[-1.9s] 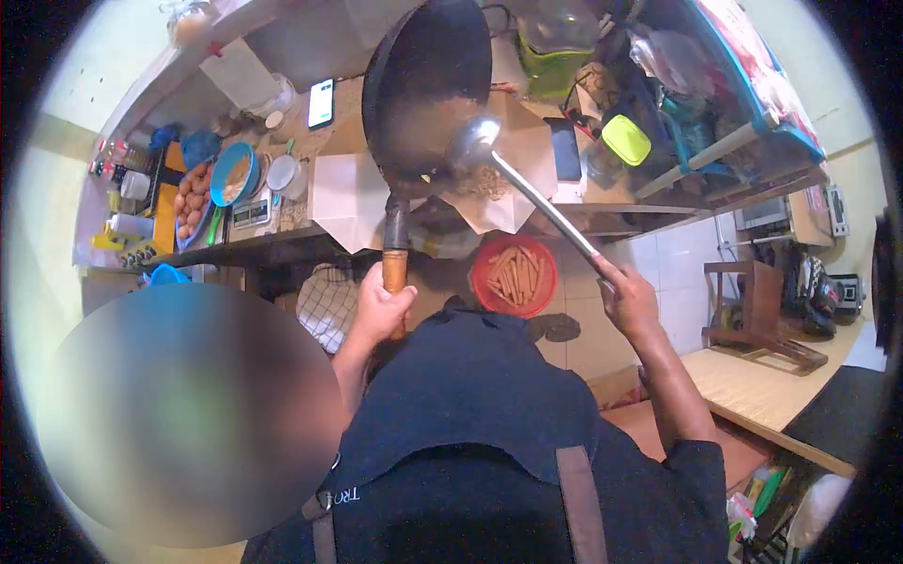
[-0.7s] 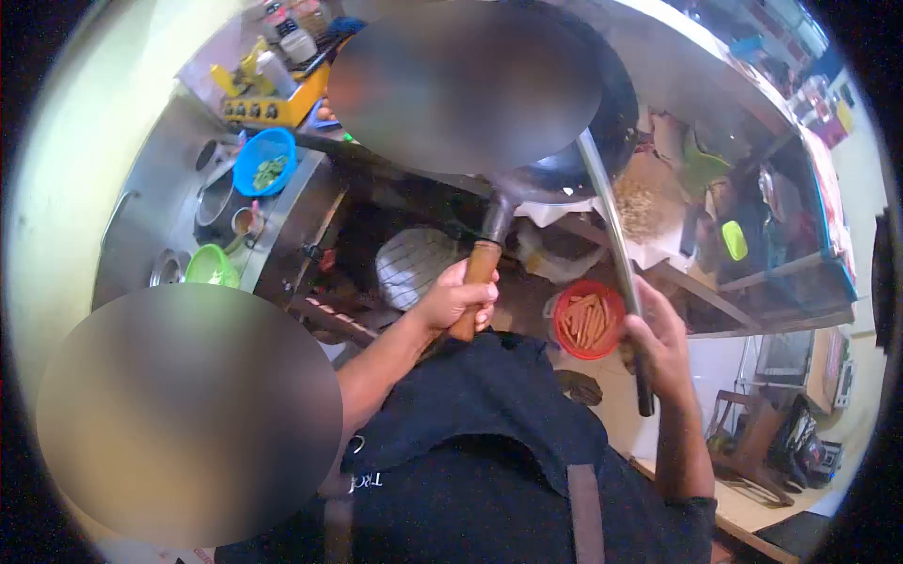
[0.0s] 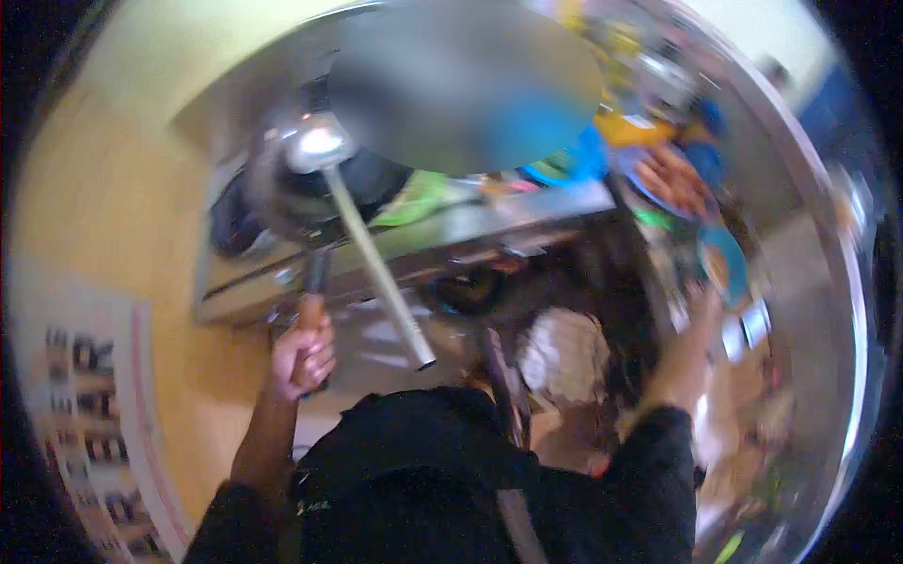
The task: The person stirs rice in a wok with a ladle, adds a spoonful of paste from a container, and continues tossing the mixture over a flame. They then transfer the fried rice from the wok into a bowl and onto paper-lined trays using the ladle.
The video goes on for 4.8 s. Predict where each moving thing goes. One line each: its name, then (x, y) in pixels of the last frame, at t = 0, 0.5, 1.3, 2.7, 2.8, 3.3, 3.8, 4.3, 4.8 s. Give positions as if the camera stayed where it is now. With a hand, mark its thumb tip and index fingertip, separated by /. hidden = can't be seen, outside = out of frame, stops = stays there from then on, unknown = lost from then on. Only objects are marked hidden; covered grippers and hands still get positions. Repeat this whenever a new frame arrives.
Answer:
black wok with wooden handle: (327, 172) (226, 205) (236, 208) stops
small turquoise bowl: (721, 266) (666, 208) (190, 200) (725, 248) (730, 260) (730, 260) (730, 260) (730, 260) hidden
clear container of chili paste: hidden hidden hidden hidden hidden hidden outside outside (306, 524)
small purple spoon: hidden hidden hidden hidden hidden hidden hidden outside (282, 558)
left hand: (313, 330)/(326, 318) (227, 282)/(232, 279) (215, 271)/(219, 271) (424, 234)/(428, 209) (454, 224)/(455, 204) (443, 379)/(459, 385) (343, 533)/(350, 526) outside (266, 530)/(304, 526)
right hand: (714, 269)/(700, 268) (653, 251)/(655, 243) (222, 204)/(208, 179) (723, 275)/(718, 277) (724, 270)/(718, 271) (510, 444)/(530, 443) outside outside outside

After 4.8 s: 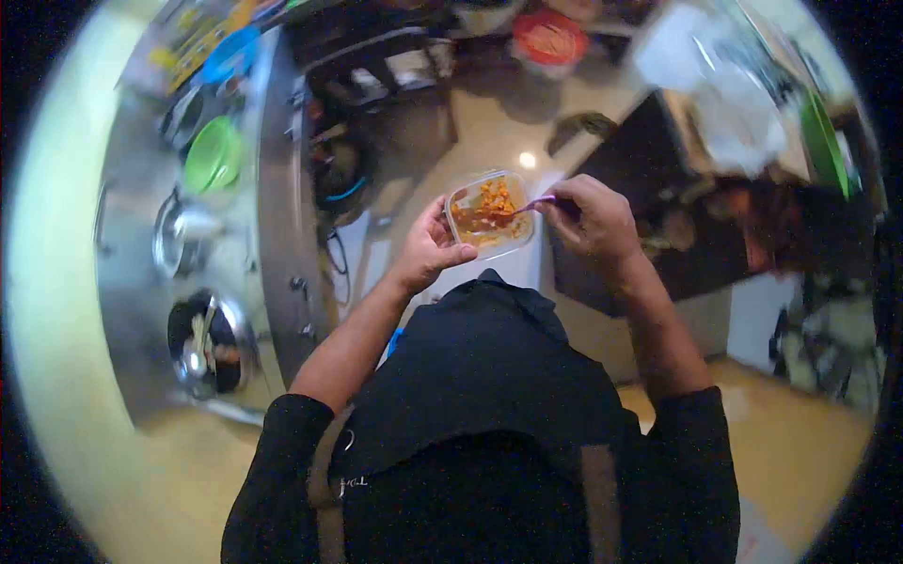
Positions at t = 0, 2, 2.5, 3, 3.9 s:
long metal ladle: (202, 336) (202, 336) (202, 336) (186, 321) (161, 294)
clear container of chili paste: (488, 214) (362, 431) (442, 397) (639, 290) hidden
small purple spoon: (528, 207) (174, 316) (376, 417) hidden hidden
left hand: (480, 249)/(470, 190) (325, 427)/(344, 436) (459, 383)/(458, 386) (611, 301)/(618, 299) (316, 326)/(324, 321)
right hand: (548, 207)/(559, 197) (163, 316)/(162, 311) (347, 418)/(343, 419) (434, 401)/(425, 439) (141, 239)/(139, 261)

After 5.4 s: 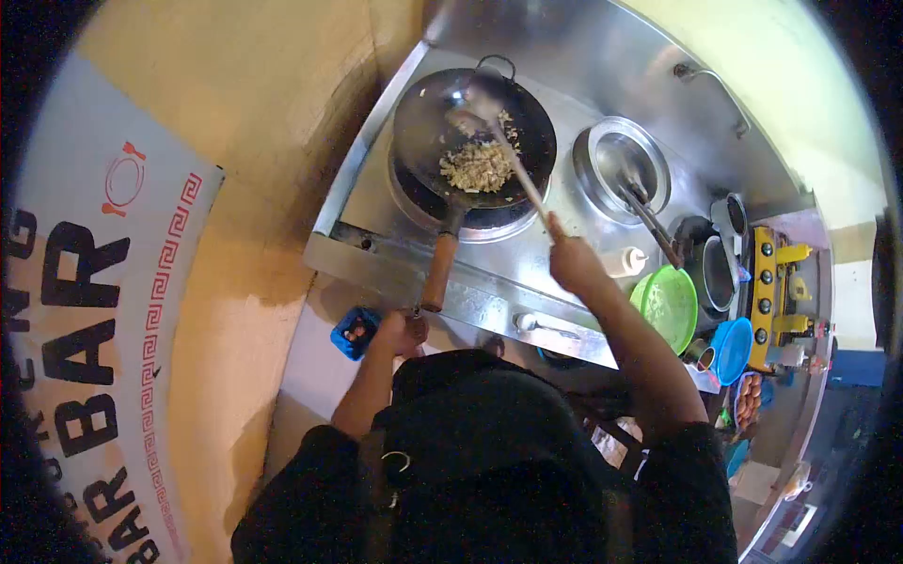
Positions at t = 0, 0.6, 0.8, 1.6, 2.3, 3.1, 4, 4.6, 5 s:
long metal ladle: (519, 169) (586, 214) (554, 187) (559, 191) (526, 178) (525, 191) (545, 172) (527, 176) (545, 210)
left hand: (407, 303)/(417, 309) (482, 272)/(478, 281) (474, 272)/(471, 277) (476, 270)/(471, 276) (461, 267)/(458, 269) (470, 269)/(466, 272) (460, 268)/(458, 271) (455, 258)/(456, 265) (489, 286)/(485, 290)
right hand: (569, 254)/(562, 214) (648, 281)/(630, 239) (584, 252)/(585, 222) (601, 255)/(598, 221) (557, 238)/(558, 217) (556, 265)/(554, 225) (566, 240)/(572, 209) (549, 242)/(552, 219) (571, 268)/(568, 232)

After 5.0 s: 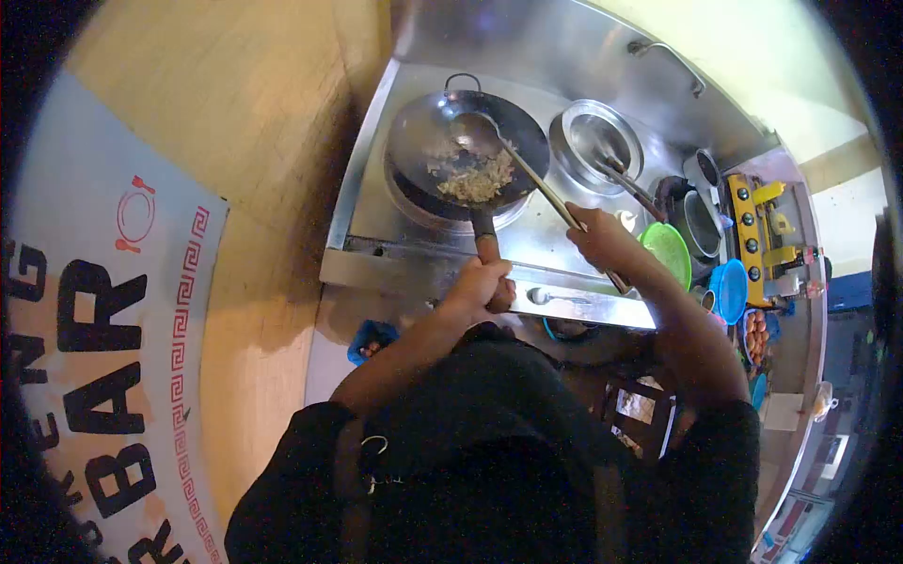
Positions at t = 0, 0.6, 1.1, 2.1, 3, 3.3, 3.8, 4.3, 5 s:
black wok with wooden handle: (468, 149) (465, 138) (472, 140) (472, 140) (472, 140) (465, 144) (461, 180) (456, 142) (461, 143)
long metal ladle: (543, 188) (510, 214) (461, 226) (407, 197) (503, 161) (529, 219) (542, 213) (516, 168) (548, 174)
white squeeze bottle: (625, 220) (625, 220) (622, 228) (568, 134) (624, 229) stops
left hand: (509, 261)/(505, 265) (469, 231)/(463, 228) (467, 244)/(464, 258) (430, 207)/(420, 202) (523, 188)/(502, 190) (469, 239)/(456, 246) (495, 301)/(489, 318) (465, 251)/(461, 258) (481, 252)/(477, 259)
right hand: (577, 230)/(567, 202) (535, 259)/(538, 237) (588, 240)/(614, 237) (583, 155)/(581, 131) (528, 246)/(533, 200) (581, 272)/(574, 239) (626, 277)/(608, 236) (548, 238)/(547, 201) (596, 226)/(589, 197)

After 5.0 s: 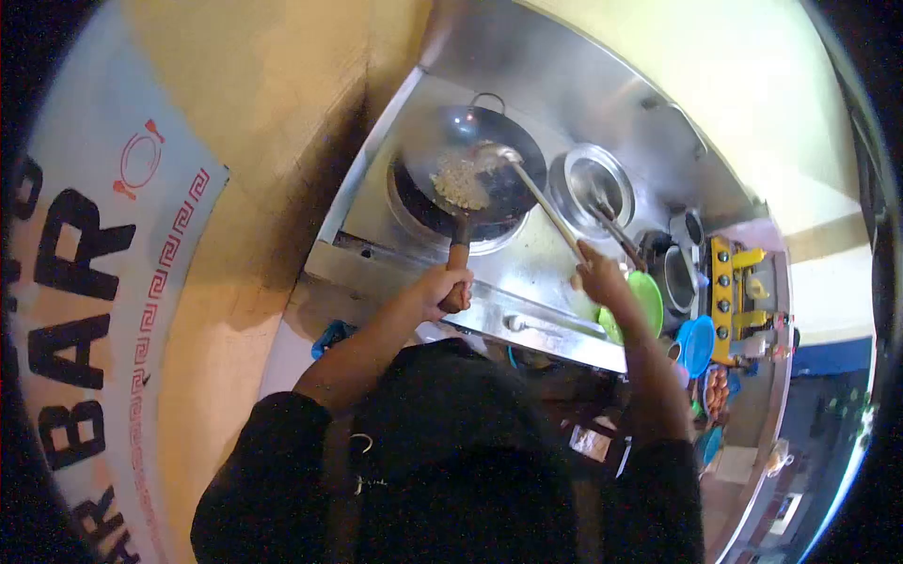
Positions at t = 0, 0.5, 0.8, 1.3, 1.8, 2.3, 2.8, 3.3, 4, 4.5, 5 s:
black wok with wooden handle: (473, 164) (467, 162) (469, 161) (469, 166) (472, 163) (470, 165) (463, 155) (463, 154) (606, 263) (701, 476) (702, 523)
long metal ladle: (547, 209) (514, 211) (505, 190) (534, 254) (496, 226) (548, 214) (497, 202) (522, 234) (678, 386) (677, 526) (664, 555)
left hand: (472, 271)/(467, 277) (460, 268)/(455, 270) (460, 267)/(455, 270) (473, 265)/(470, 272) (463, 269)/(458, 276) (470, 268)/(470, 275) (415, 314)/(427, 324) (437, 313)/(454, 323) (507, 427)/(503, 419) (630, 517)/(632, 509) (652, 535)/(655, 528)
right hand: (584, 265)/(582, 238) (542, 241)/(533, 245) (539, 241)/(542, 221) (572, 305)/(564, 275) (535, 291)/(529, 254) (588, 274)/(582, 242) (548, 272)/(541, 236) (565, 297)/(553, 255) (641, 447)/(662, 420) (636, 560)/(654, 551) outside

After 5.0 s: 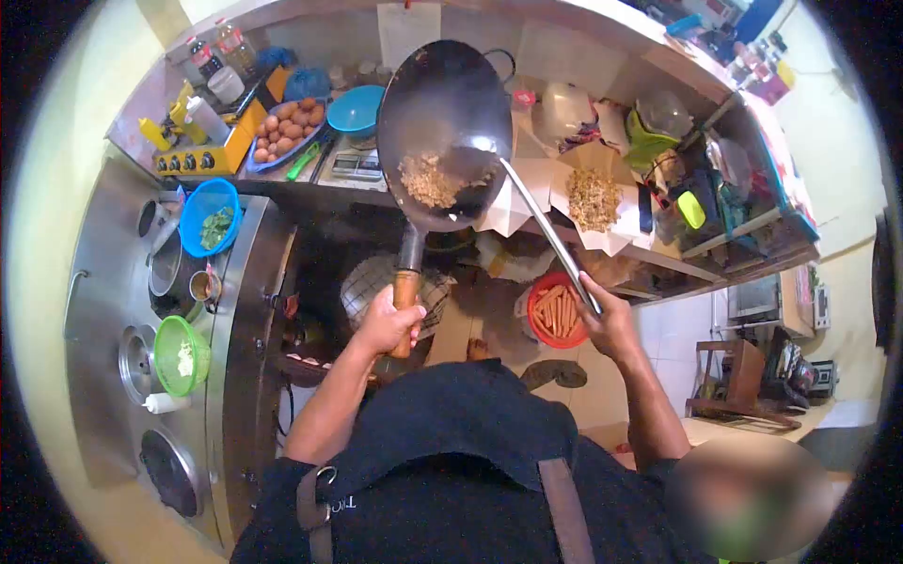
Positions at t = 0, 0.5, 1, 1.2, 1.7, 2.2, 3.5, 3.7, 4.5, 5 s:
black wok with wooden handle: (444, 135) (476, 114) (487, 107) (484, 107) (464, 101) (462, 90) (480, 77) (479, 81) (489, 69) (499, 75)
long metal ladle: (536, 211) (562, 188) (554, 186) (566, 185) (547, 199) (555, 181) (560, 195) (581, 218) (569, 223) (563, 212)
left hand: (424, 307)/(414, 295) (465, 268)/(453, 256) (474, 256)/(462, 245) (471, 260)/(458, 247) (462, 256)/(450, 244) (462, 247)/(450, 235) (472, 240)/(456, 228) (459, 238)/(443, 227) (460, 224)/(445, 213) (466, 232)/(452, 223)
right hand: (581, 301)/(580, 268) (609, 274)/(607, 242) (607, 262)/(602, 233) (617, 269)/(613, 239) (609, 277)/(605, 244) (603, 265)/(600, 229) (603, 292)/(601, 256) (613, 303)/(611, 269) (596, 312)/(597, 276) (594, 294)/(595, 260)

